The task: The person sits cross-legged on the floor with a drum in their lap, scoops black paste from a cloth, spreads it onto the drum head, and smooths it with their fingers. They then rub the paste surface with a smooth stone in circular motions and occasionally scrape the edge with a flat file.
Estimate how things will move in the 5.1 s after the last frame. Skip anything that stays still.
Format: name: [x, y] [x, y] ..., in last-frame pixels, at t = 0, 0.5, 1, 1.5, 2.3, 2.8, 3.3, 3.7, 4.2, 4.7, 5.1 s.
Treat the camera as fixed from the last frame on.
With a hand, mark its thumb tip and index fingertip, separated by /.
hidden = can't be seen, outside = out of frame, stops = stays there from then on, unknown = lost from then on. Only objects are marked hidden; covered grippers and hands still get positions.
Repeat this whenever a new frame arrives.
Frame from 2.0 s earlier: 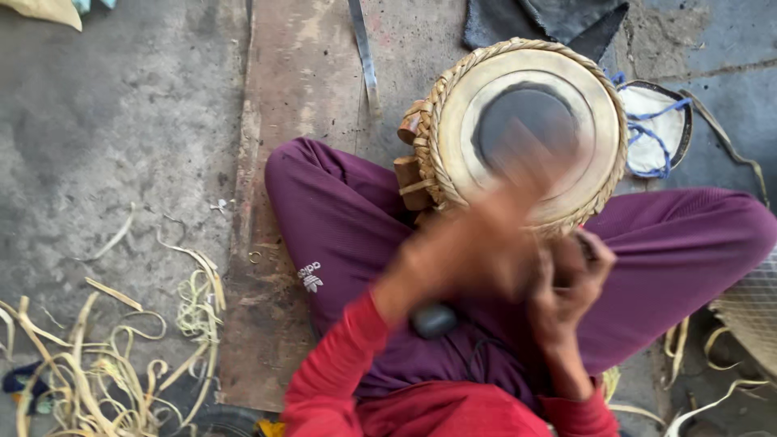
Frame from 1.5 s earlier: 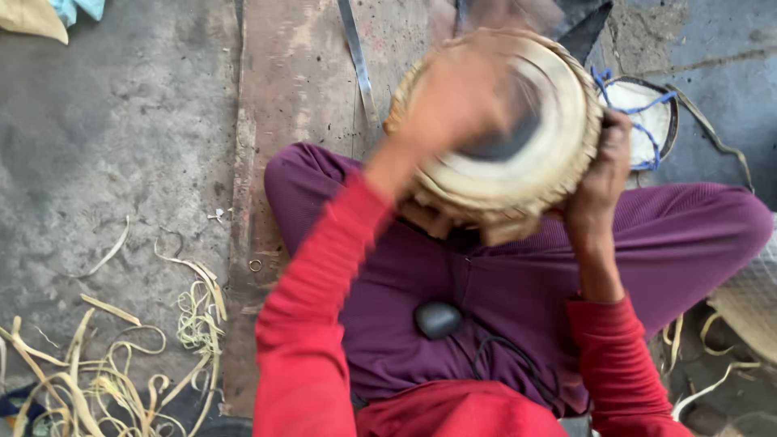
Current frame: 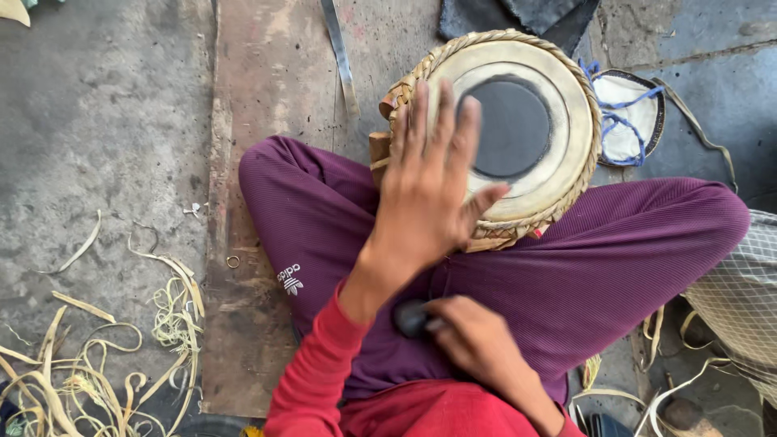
tabla drum with black center: [495, 138] [495, 138] [495, 138] [495, 138] [495, 138] [495, 138] [484, 143] [478, 139] stops
smooth black stone: [414, 319] [415, 329] [479, 328] [514, 351] [541, 291] [578, 103] [560, 62] [514, 101] [509, 105] [522, 85] [532, 70]
left hand: [531, 216]/[496, 137] [567, 209]/[537, 101] [508, 258]/[520, 191] [449, 245]/[451, 223] [534, 334]/[507, 277] [493, 326]/[534, 232] [472, 78]/[474, 22] [468, 69]/[468, 22] [461, 66]/[465, 21] [457, 62]/[462, 16] [453, 61]/[457, 18]
right hand: [444, 316]/[439, 290] [414, 351]/[409, 306] [468, 336]/[482, 299] [549, 336]/[517, 287] [629, 240]/[613, 224] [663, 53]/[649, 59] [589, 57]/[608, 23] [544, 112]/[546, 80] [560, 57]/[571, 32] [559, 45]/[581, 6] [577, 45]/[598, 4]

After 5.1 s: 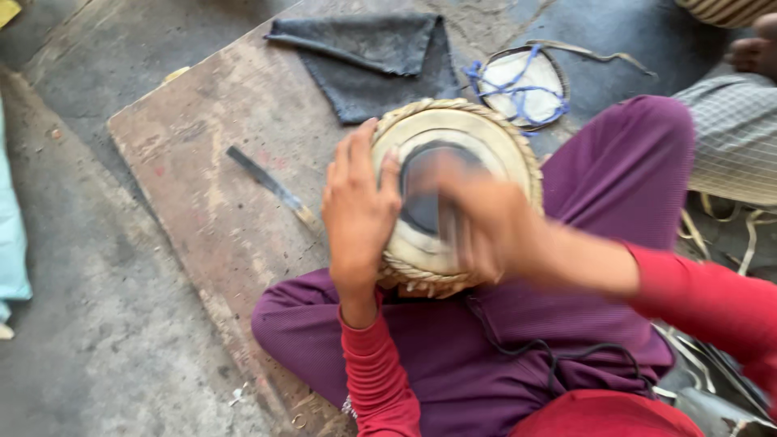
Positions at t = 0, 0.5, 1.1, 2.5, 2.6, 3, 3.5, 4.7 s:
smooth black stone: [464, 124] [461, 104] hidden [461, 93] [464, 94] [451, 237] [447, 109] [440, 285]
left hand: [392, 154]/[372, 122] [390, 152]/[366, 121] [391, 154]/[377, 121] [390, 157]/[366, 126] [390, 157]/[366, 128] [390, 157]/[361, 137] [389, 151]/[353, 144] [369, 147]/[363, 121]
right hand: [474, 75]/[468, 41] [470, 101]/[467, 69] [463, 135]/[460, 107] [463, 88]/[463, 79] [461, 98]/[461, 88] [447, 167]/[449, 154] [446, 97]/[446, 96] [415, 193]/[415, 186]

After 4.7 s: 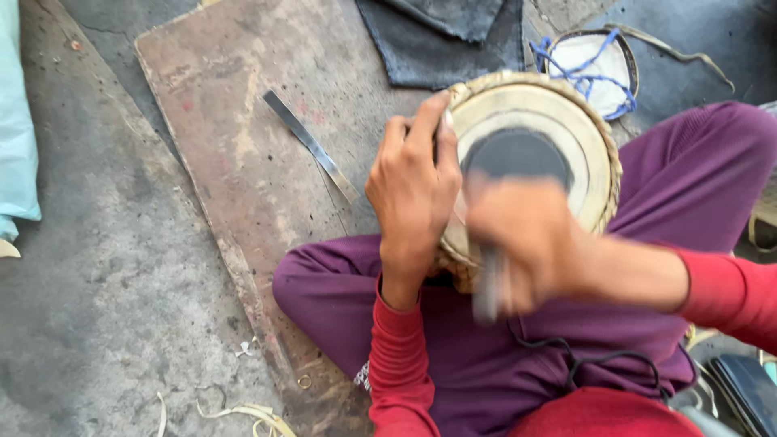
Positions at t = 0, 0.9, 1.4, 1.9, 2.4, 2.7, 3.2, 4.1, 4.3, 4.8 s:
tabla drum with black center: [520, 176] [513, 188] [515, 174] [509, 186] [508, 183] [510, 181] [507, 185] [512, 183] [507, 184] [514, 180]
smooth black stone: [489, 286] [495, 85] [469, 331] [481, 93] [459, 338] [433, 299] [432, 292] [431, 279] [445, 256] [489, 181]
left hand: [444, 126]/[442, 94] [424, 120]/[421, 111] [427, 131]/[420, 110] [426, 130]/[417, 118] [426, 136]/[427, 113] [425, 132]/[421, 123] [408, 116]/[398, 137] [433, 151]/[434, 99] [432, 143]/[428, 101] [432, 146]/[426, 110]
right hand: [480, 185]/[478, 176] [492, 72]/[490, 78] [457, 220]/[456, 208] [471, 76]/[474, 81] [445, 226]/[447, 211] [437, 206]/[442, 194] [461, 70]/[467, 76] [456, 172]/[462, 162] [497, 88]/[501, 93] [505, 127]/[511, 127]

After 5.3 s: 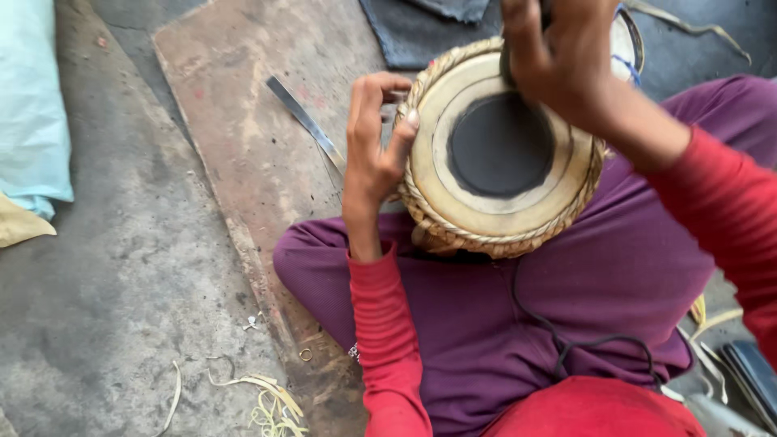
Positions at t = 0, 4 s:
tabla drum with black center: [500, 148] [468, 103]
left hand: [418, 115]/[403, 83] outside/[475, 5]
right hand: outside/[521, 21] outside

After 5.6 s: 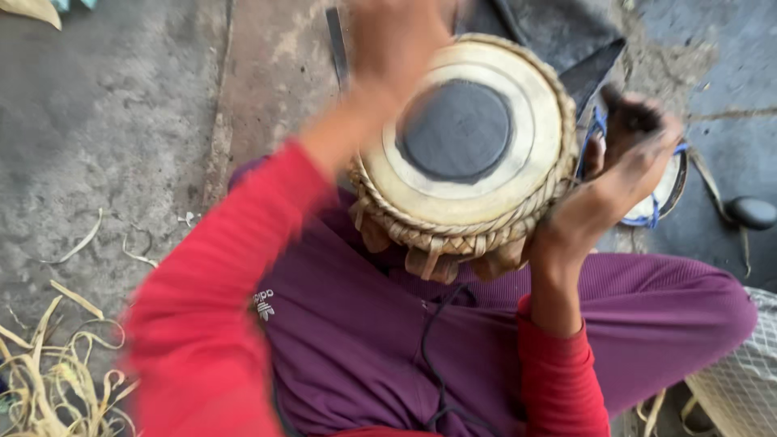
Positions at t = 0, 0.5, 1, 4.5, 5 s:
tabla drum with black center: [461, 152] [460, 151] [478, 180] [461, 118] [457, 112]
right hand: [667, 138]/[632, 108] [674, 135]/[625, 108] [654, 217]/[633, 188] [546, 136]/[556, 117] [553, 129]/[558, 115]

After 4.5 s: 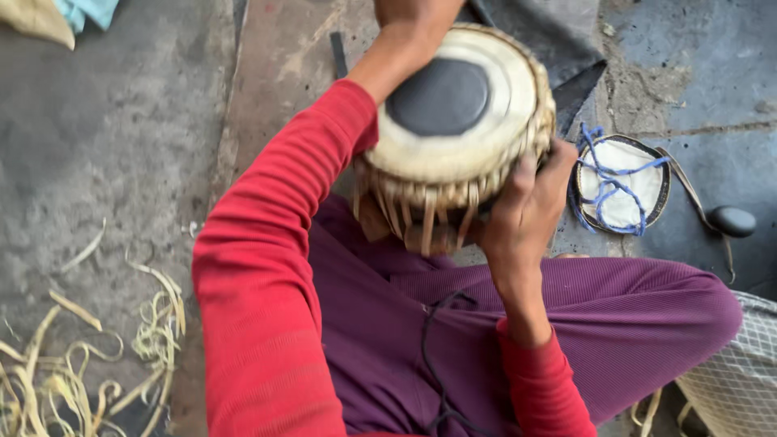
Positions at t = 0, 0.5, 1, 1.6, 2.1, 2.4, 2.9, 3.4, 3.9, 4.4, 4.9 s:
tabla drum with black center: [449, 131] [446, 126] [438, 121] [435, 129] [445, 151] [473, 207] [479, 204] [479, 204] [479, 204] [481, 201] [488, 192]
smooth black stone: hidden hidden hidden hidden hidden hidden hidden [507, 243] [548, 227] [453, 163] hidden
right hand: [524, 147]/[534, 131] [531, 141]/[536, 130] [526, 139]/[532, 131] [520, 154]/[527, 134] [520, 218]/[537, 183] [501, 294]/[539, 276] [495, 321]/[549, 312] [535, 258]/[590, 236] [577, 152]/[592, 141] [461, 125]/[462, 98] [474, 55]/[485, 39]

